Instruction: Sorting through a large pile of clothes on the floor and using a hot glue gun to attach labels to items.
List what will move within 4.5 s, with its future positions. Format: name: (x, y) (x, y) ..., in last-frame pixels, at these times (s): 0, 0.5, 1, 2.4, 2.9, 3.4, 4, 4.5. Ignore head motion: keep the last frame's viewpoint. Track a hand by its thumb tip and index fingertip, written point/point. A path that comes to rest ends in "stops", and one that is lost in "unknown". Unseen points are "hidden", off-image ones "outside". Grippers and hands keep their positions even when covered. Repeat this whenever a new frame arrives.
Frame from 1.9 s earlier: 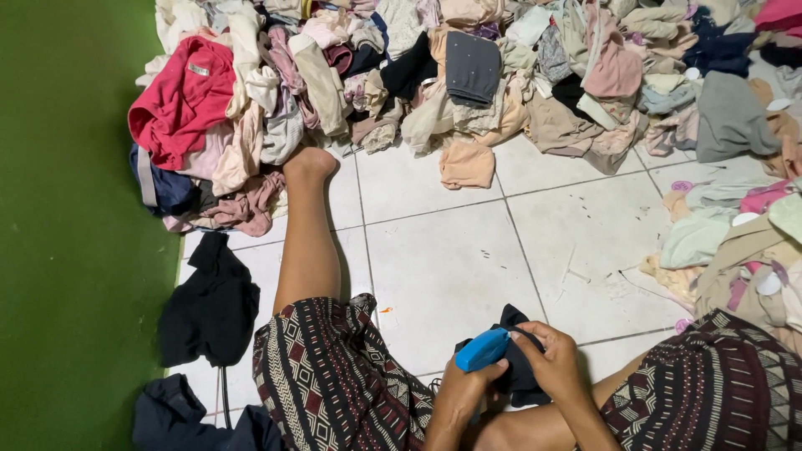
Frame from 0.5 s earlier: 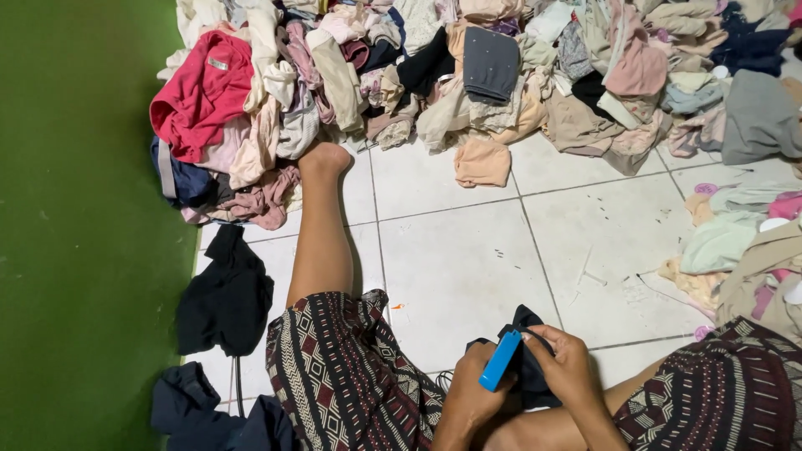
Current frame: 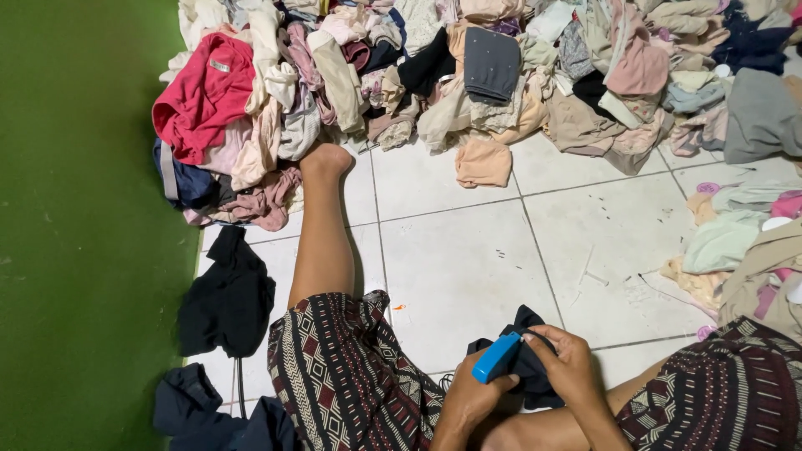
blue tagging gun: (496, 358) (479, 367) (465, 365) (441, 326) (437, 319) stops
small black garment: (526, 366) (529, 361) (528, 361) (510, 362) (507, 359) (532, 357) (526, 371) (524, 361)
clear plastic fastener strip: (585, 268) (585, 268) (585, 268) (585, 268) (585, 268) (585, 268) (585, 268) (551, 312)
left hand: (512, 382)/(507, 374) (504, 388)/(497, 377) (496, 386)/(491, 370) (452, 336)/(432, 333) (444, 341)/(418, 323) (529, 296)/(528, 289) (576, 274)/(573, 273) (545, 308)/(542, 306)
right hand: (529, 341)/(525, 332) (537, 341)/(529, 333) (543, 343)/(531, 343) (513, 361)/(508, 355) (510, 367)/(508, 351) (516, 374)/(500, 357) (540, 363)/(540, 355) (551, 324)/(542, 322)

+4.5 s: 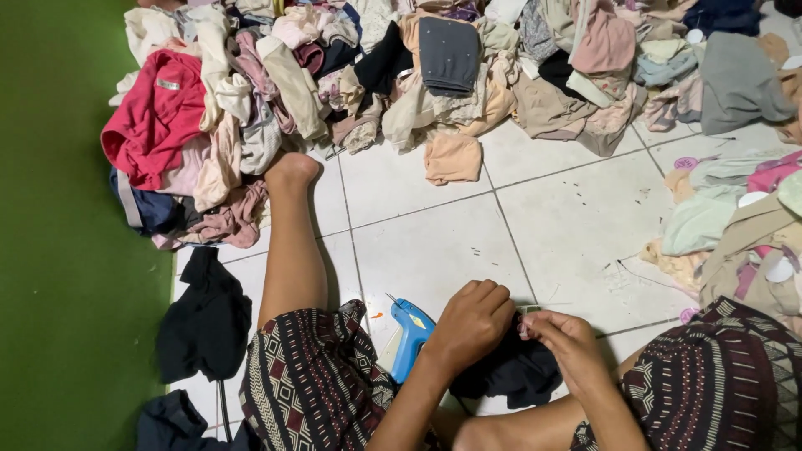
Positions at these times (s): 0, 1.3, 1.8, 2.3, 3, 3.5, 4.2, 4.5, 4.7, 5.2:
clear plastic fastener strip: (530, 311) (509, 319) (565, 270) (559, 257) stops
left hand: (510, 312)/(506, 311) (497, 335)/(495, 346) (455, 332)/(458, 339) (494, 330)/(488, 342) (487, 328)/(487, 326) (468, 322)/(470, 327) (488, 331)/(492, 334) (487, 326)/(487, 332) stops
right hand: (529, 324)/(521, 322) (526, 316)/(525, 314) (550, 302)/(565, 288) (499, 334)/(495, 327) (495, 338)/(491, 336) (510, 351)/(513, 349) (523, 352)/(508, 350) (519, 349)/(508, 356) (522, 349)/(514, 363) (514, 351)/(507, 351)

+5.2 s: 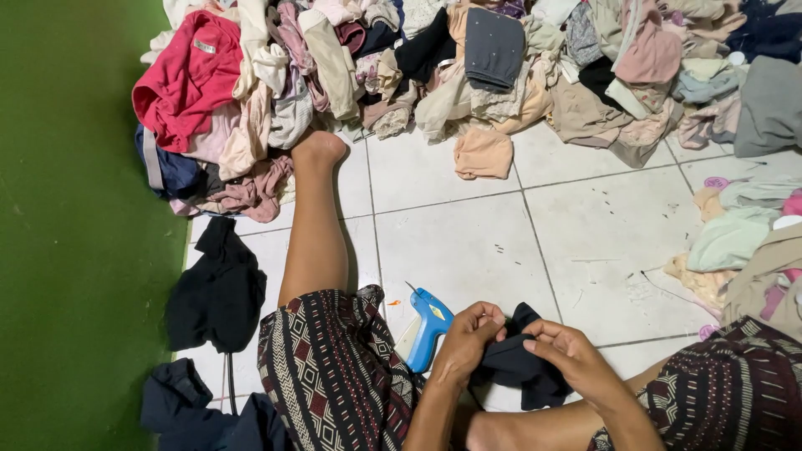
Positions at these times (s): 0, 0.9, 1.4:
left hand: (499, 321)/(504, 323) (516, 350)/(528, 347) (517, 356)/(532, 352)
right hand: (529, 347)/(521, 347) (536, 343)/(532, 332) (540, 346)/(537, 334)

